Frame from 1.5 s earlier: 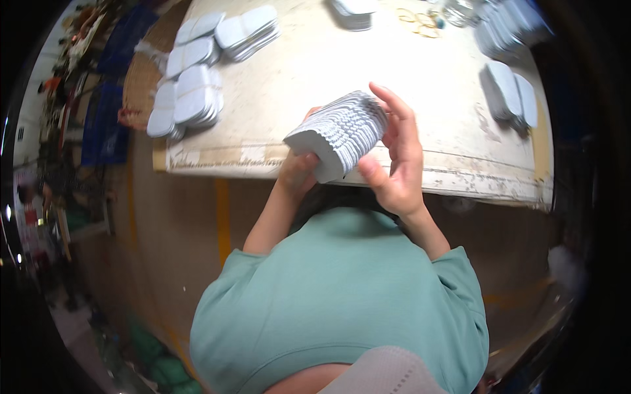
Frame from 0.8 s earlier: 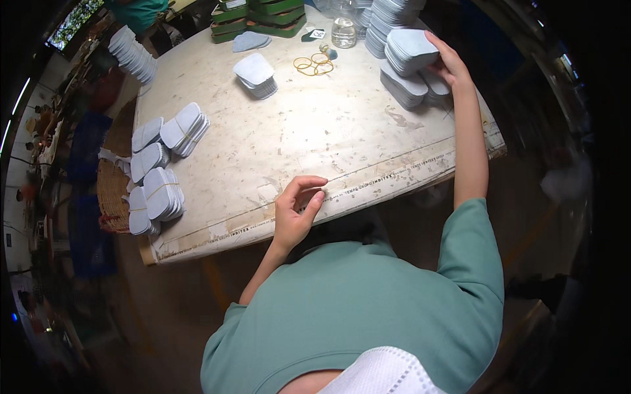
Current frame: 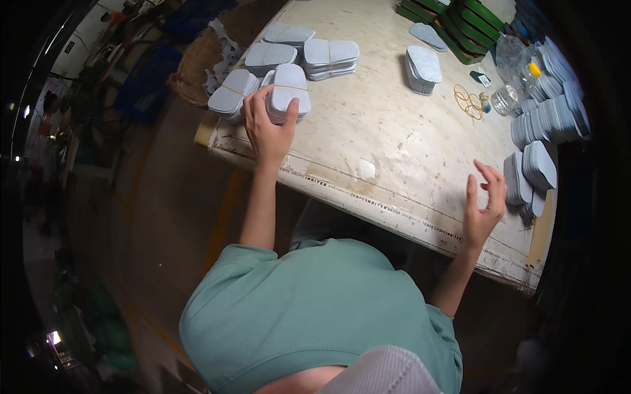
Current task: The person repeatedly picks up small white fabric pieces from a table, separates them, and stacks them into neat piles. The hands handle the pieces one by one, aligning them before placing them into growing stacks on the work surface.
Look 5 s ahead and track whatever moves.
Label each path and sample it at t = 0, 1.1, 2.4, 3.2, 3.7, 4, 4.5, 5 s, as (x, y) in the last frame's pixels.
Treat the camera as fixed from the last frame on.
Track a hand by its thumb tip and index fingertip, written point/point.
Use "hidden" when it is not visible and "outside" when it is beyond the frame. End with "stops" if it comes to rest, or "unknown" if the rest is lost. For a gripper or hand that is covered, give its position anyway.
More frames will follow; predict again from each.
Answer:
bundle of white fabric pieces: (288, 94) (387, 145) (391, 149) (390, 146) (387, 153) (385, 149) (392, 151) (396, 158)
yellow rubber band: (289, 88) (394, 144) (443, 167) (448, 179) (470, 178) (432, 178) (496, 199) (480, 191)
left hand: (300, 103)/(271, 88) (357, 147)/(371, 135) (375, 160)/(376, 143) (372, 157)/(374, 142) (379, 162)/(373, 141) (372, 158)/(378, 144) (372, 163)/(372, 144) (377, 169)/(377, 145)
right hand: (471, 177)/(477, 164) (403, 169)/(412, 154) (411, 172)/(421, 153) (413, 170)/(427, 150) (436, 169)/(442, 165) (395, 182)/(397, 164) (473, 180)/(477, 173) (448, 183)/(454, 173)

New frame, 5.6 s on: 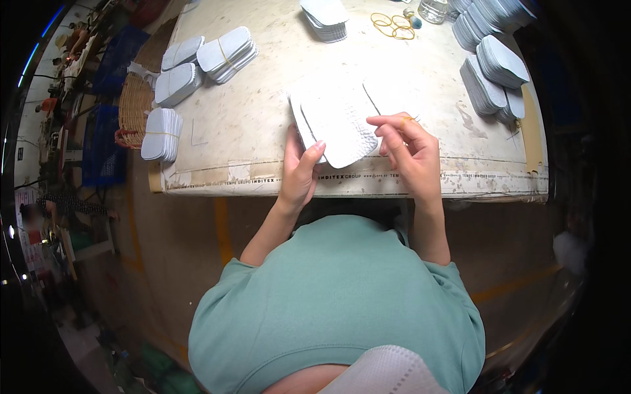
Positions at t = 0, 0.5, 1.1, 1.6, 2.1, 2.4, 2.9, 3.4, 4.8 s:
yellow rubber band: (407, 120) (414, 126) (423, 126) (455, 140) (418, 123) (429, 116) (468, 117) (472, 122) hidden
pale rounded fabric piece: hidden hidden hidden hidden hidden (389, 92) (439, 78) (431, 97) (445, 95)
left hand: (321, 143)/(311, 116) (300, 134)/(311, 113) (303, 135)/(310, 114) (291, 135)/(309, 115) (302, 137)/(305, 111) (301, 137)/(307, 112) (297, 137)/(306, 115) (296, 137)/(306, 115) (304, 139)/(307, 114)
right hand: (374, 134)/(369, 125) (388, 130)/(388, 118) (396, 124)/(397, 111) (419, 124)/(420, 110) (384, 136)/(391, 112) (402, 116)/(410, 108) (446, 105)/(452, 91) (451, 115)/(454, 101) (375, 93)/(392, 83)

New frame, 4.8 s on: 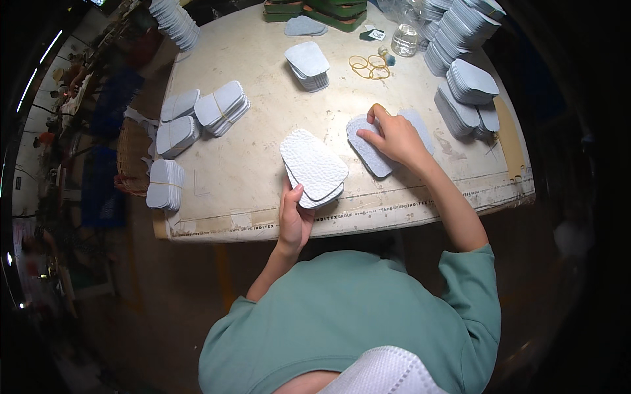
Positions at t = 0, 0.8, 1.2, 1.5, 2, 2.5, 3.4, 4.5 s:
yellow rubber band: hidden (424, 130) (483, 118) (485, 124) (470, 139) (442, 143) (455, 124) (400, 141)
pale rounded fabric piece: (371, 144) (384, 136) (438, 118) (445, 117) (436, 127) (417, 133) (419, 104) (419, 104)
right hand: (359, 135)/(374, 122) (404, 141)/(405, 137) (457, 118)/(459, 111) (462, 119)/(465, 112) (447, 138)/(449, 132) (418, 161)/(417, 148) (433, 124)/(434, 120) (376, 163)/(370, 143)

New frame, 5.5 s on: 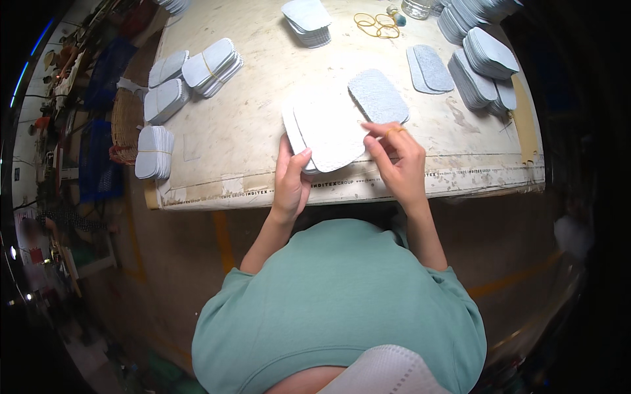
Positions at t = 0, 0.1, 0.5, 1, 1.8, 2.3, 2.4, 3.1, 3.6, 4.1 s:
yellow rubber band: (395, 131) (408, 120) (481, 84) (436, 77) (422, 108) (416, 110) (438, 120) (418, 126) (432, 127) (394, 138)
left hand: (305, 150)/(299, 121) (303, 150)/(297, 122) (296, 149)/(296, 123) (297, 148)/(297, 123) (299, 148)/(297, 121) (291, 145)/(297, 118) (295, 146)/(295, 118) (293, 145)/(300, 117) (290, 143)/(305, 120) (312, 146)/(306, 120)
right hand: (364, 144)/(368, 124) (383, 127)/(388, 110) (451, 78)/(453, 75) (415, 89)/(422, 86) (393, 126)/(395, 115) (384, 119)/(387, 101) (403, 114)/(407, 97) (394, 123)/(390, 111) (397, 123)/(396, 109) (364, 146)/(363, 129)

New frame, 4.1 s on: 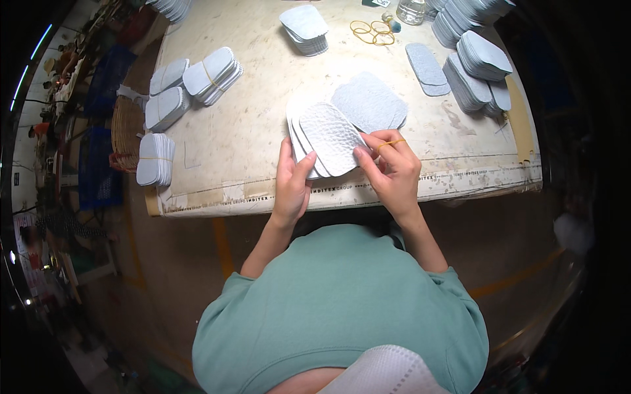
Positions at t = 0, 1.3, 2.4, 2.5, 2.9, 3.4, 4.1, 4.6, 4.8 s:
yellow rubber band: (390, 143) (405, 137) (376, 149) (388, 142) (401, 138) (425, 130) (415, 127) (415, 141) (416, 127)
left hand: (311, 152)/(304, 127) (310, 153)/(302, 127) (304, 152)/(302, 127) (301, 150)/(302, 126) (307, 153)/(299, 128) (308, 153)/(297, 128) (286, 148)/(294, 125) stops
right hand: (362, 152)/(361, 134) (375, 141)/(374, 126) (350, 150)/(348, 130) (358, 150)/(352, 132) (367, 142)/(370, 123) (390, 120)/(386, 105) (388, 123)/(383, 105) (381, 134)/(380, 109) (385, 126)/(386, 102)

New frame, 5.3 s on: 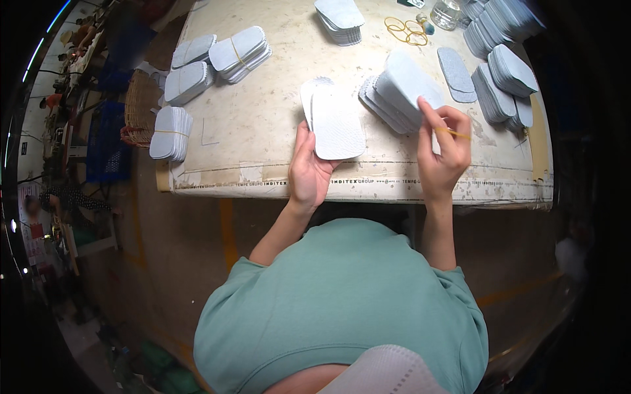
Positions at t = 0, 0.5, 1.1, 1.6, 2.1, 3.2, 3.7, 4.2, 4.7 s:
bundle of white fabric pieces: (332, 118) (328, 118) (334, 128) (324, 116) (351, 124) hidden hidden hidden hidden
yellow rubber band: (453, 132) (407, 139) (407, 135) (445, 134) (405, 132) (496, 90) (404, 141) (421, 136) (393, 144)
left hand: (312, 135)/(319, 112) (327, 140)/(321, 112) (328, 141)/(319, 113) (321, 140)/(316, 111) (344, 150)/(339, 122) (341, 150)/(350, 142) (302, 129)/(330, 114) stops
right hand: (424, 121)/(423, 99) (377, 143)/(377, 120) (375, 142)/(371, 124) (413, 128)/(411, 108) (371, 140)/(368, 115) (476, 86)/(475, 72) (375, 145)/(369, 126) (394, 130)/(394, 116) (362, 152)/(357, 134)

